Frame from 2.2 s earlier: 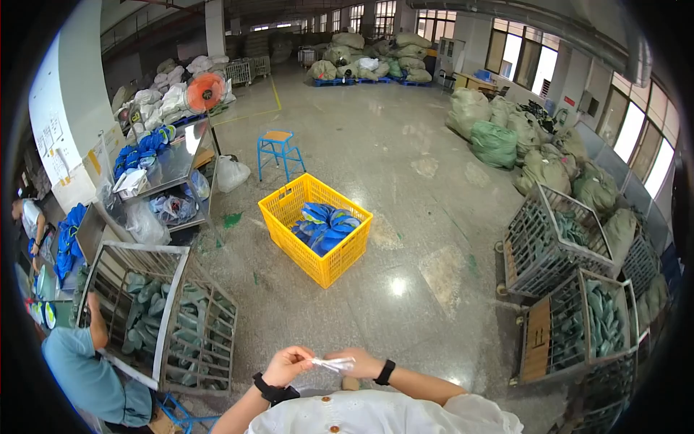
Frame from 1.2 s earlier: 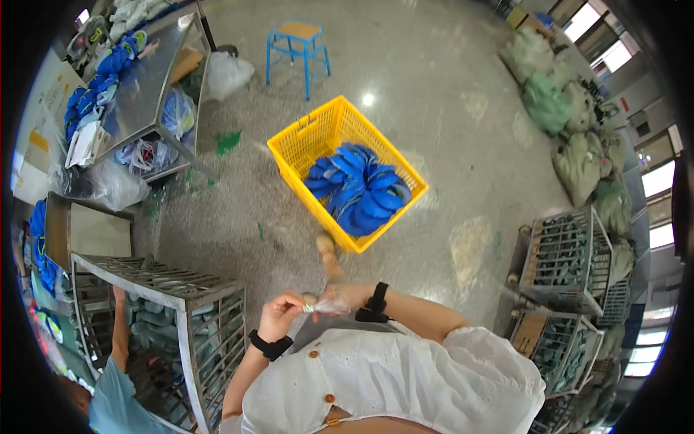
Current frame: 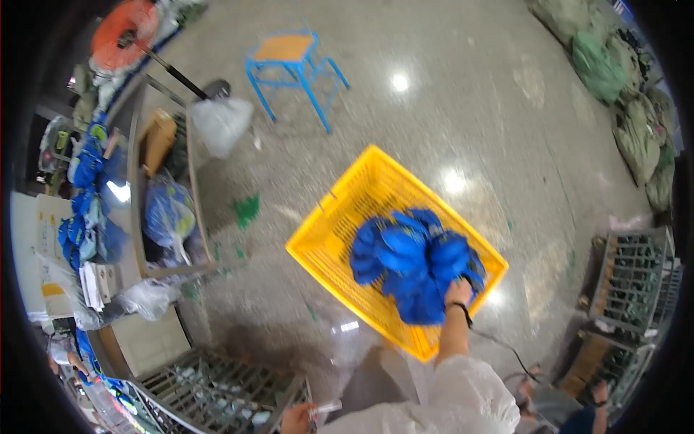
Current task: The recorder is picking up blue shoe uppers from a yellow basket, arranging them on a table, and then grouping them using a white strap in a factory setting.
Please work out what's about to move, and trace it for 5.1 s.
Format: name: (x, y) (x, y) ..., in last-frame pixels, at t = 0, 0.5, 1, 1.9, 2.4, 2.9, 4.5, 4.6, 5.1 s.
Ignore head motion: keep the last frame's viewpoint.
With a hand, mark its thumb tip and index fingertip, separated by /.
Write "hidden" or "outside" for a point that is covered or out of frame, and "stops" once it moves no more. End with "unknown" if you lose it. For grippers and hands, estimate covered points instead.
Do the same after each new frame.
folded white straps: (324, 408) (333, 395) (308, 373) (168, 319) hidden hidden hidden hidden hidden
stack of blue shoe uppers: (447, 264) (436, 255) (431, 268) (75, 149) (101, 165) (98, 143) (100, 180) stops
stack of blue shoe uppers: (418, 291) (423, 294) (401, 302) (84, 181) (106, 231) (92, 214) (114, 229) stops
left hand: (309, 415)/(311, 405) (320, 405)/(320, 396) (298, 383)/(302, 374) (159, 318)/(165, 320) (138, 262)/(134, 257) (117, 221)/(116, 220) (123, 220)/(123, 232) (133, 232)/(129, 250) (134, 223)/(124, 236)
right hand: (457, 280)/(459, 277) (465, 273)/(469, 272) (468, 225)/(459, 230) (96, 159)/(98, 157) (90, 245)/(94, 243) (58, 202)/(61, 204) (108, 149)/(105, 156) (105, 152)/(102, 159) (111, 141)/(110, 146)

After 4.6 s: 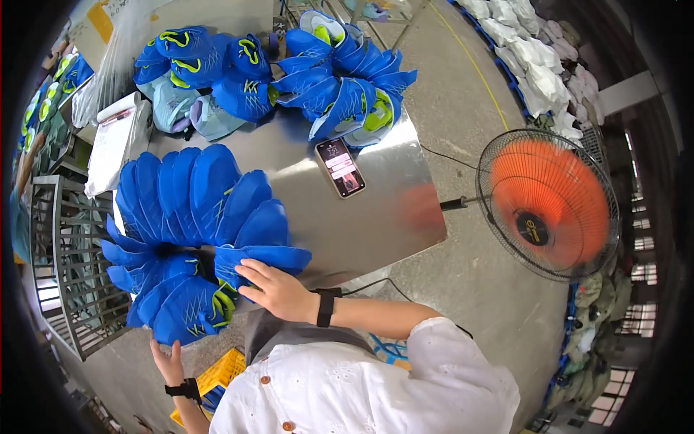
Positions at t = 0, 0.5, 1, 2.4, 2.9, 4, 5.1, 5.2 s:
folded white straps: hidden hidden (157, 345) hidden hidden (198, 281) (202, 286) (203, 280)
stack of blue shoe uppers: (228, 212) (234, 209) (233, 218) (240, 221) (246, 221) (250, 230) (247, 222) (244, 220)
stack of blue shoe uppers: (161, 282) (163, 281) (157, 263) (161, 250) (166, 253) (169, 262) (166, 270) (166, 269)
left hand: (174, 343)/(156, 333) (182, 350)/(164, 329) (152, 339)/(143, 337) (143, 225)/(155, 197) (139, 237)/(138, 234) (187, 246)/(186, 244) (189, 259)/(185, 247) (188, 252)/(185, 241)
right hand: (256, 298)/(245, 288) (284, 290)/(275, 286) (283, 274)/(263, 279) (214, 218)/(209, 195) (242, 238)/(228, 218) (213, 223)/(216, 222) (195, 230)/(198, 232) (191, 227)/(195, 229)

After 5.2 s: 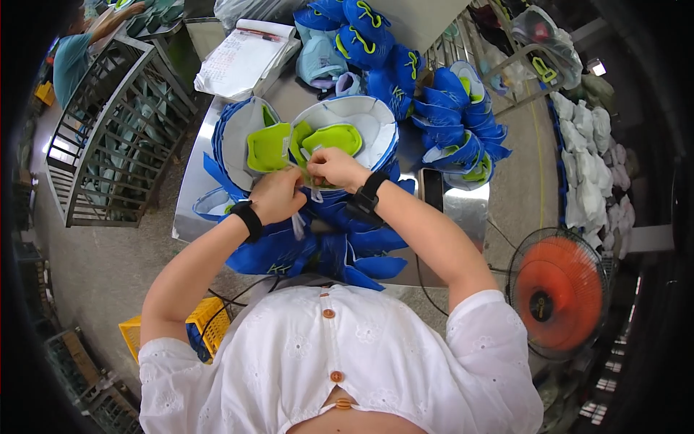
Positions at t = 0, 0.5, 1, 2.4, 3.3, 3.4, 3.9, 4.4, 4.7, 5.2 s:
folded white straps: (297, 225) (322, 209) (330, 154) hidden (163, 124) (189, 157) (269, 197) (335, 227) (338, 170) (338, 187)
stack of blue shoe uppers: (356, 195) (364, 193) (364, 193) (364, 193) (364, 193) (364, 193) (381, 190) (393, 187) (387, 189) (381, 187)
stack of blue shoe uppers: (252, 195) (259, 195) (255, 190) (255, 190) (255, 190) (255, 190) (256, 178) (261, 184) stops
single white tie strap: (314, 192) (343, 151) (322, 92) (323, 33) (191, 124) (185, 124) hidden hidden hidden hidden
left hand: (300, 194)/(299, 183) (337, 170)/(331, 168) (325, 116)/(321, 119) (298, 123)/(295, 121) (159, 130)/(171, 128) (182, 169)/(193, 168) (322, 264)/(326, 237) (324, 206)/(319, 200) (363, 163)/(349, 129) (351, 182)/(351, 152)
right hand: (309, 174)/(310, 178) (351, 117)/(350, 126) (327, 137)/(325, 134) (309, 47)/(305, 71) (378, 299)/(390, 253) (367, 302)/(390, 255) (388, 262)/(385, 242) (406, 247)/(442, 225) (402, 253)/(416, 233) (397, 247)/(400, 226)

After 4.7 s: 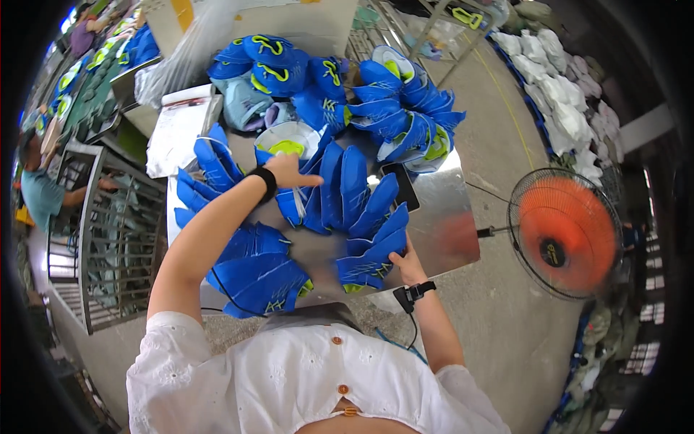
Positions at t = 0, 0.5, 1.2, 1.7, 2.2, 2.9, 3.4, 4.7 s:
folded white straps: (298, 202) (306, 216) (138, 244) (53, 284) (45, 199) (82, 57) (130, 35) hidden
stack of blue shoe uppers: (352, 201) (347, 201) (283, 141) (59, 236) (55, 165) (95, 36) (140, 21) (128, 40)
left hand: (318, 186)/(295, 159) (315, 208)/(306, 179) (135, 219)/(110, 161) (47, 269)/(38, 248) (43, 183)/(39, 164) (82, 47)/(81, 35) (131, 27)/(132, 20) (89, 97)/(92, 93)
right hand: (389, 257)/(399, 230) (382, 253)/(381, 229) (364, 281)/(376, 235) (107, 292)/(110, 254) (75, 214)/(83, 176) (95, 62)/(113, 33) (142, 29)/(159, 11) (91, 94)/(89, 84)

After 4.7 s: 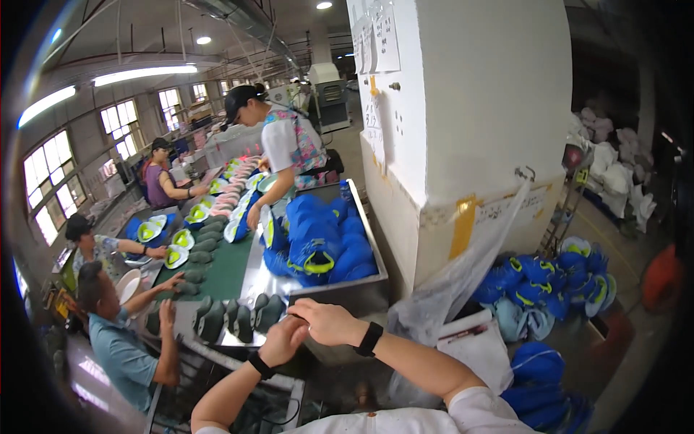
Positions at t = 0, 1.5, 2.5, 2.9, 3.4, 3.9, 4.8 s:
folded white straps: hidden outside (511, 372) (555, 425) hidden hidden hidden
stack of blue shoe uppers: (540, 391) (540, 391) (529, 401) (541, 417) hidden hidden hidden
left hand: (305, 328)/(304, 322) outside (513, 361)/(510, 350) (559, 412)/(548, 416) unknown
right hand: (310, 325)/(295, 307) outside (574, 409)/(570, 408) (593, 384)/(590, 385) unknown

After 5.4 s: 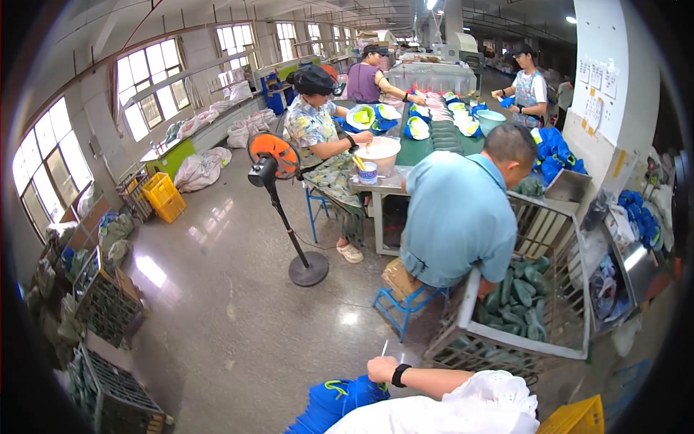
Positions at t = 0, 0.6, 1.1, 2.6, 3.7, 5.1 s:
folded white straps: hidden hidden hidden (215, 153) hidden (341, 110)
stack of blue shoe uppers: (334, 404) (246, 309) (201, 221) (229, 140) (315, 95) (345, 116)
left hand: (254, 432)/(248, 431) (198, 282)/(199, 285) (168, 223)/(171, 226) (218, 145)/(222, 146) (303, 92)/(307, 93) (345, 106)/(348, 106)
right hand: (373, 374)/(376, 373) (289, 306)/(295, 308) (219, 192)/(216, 196) (242, 146)/(241, 147) (317, 117)/(318, 116) (315, 122)/(320, 126)

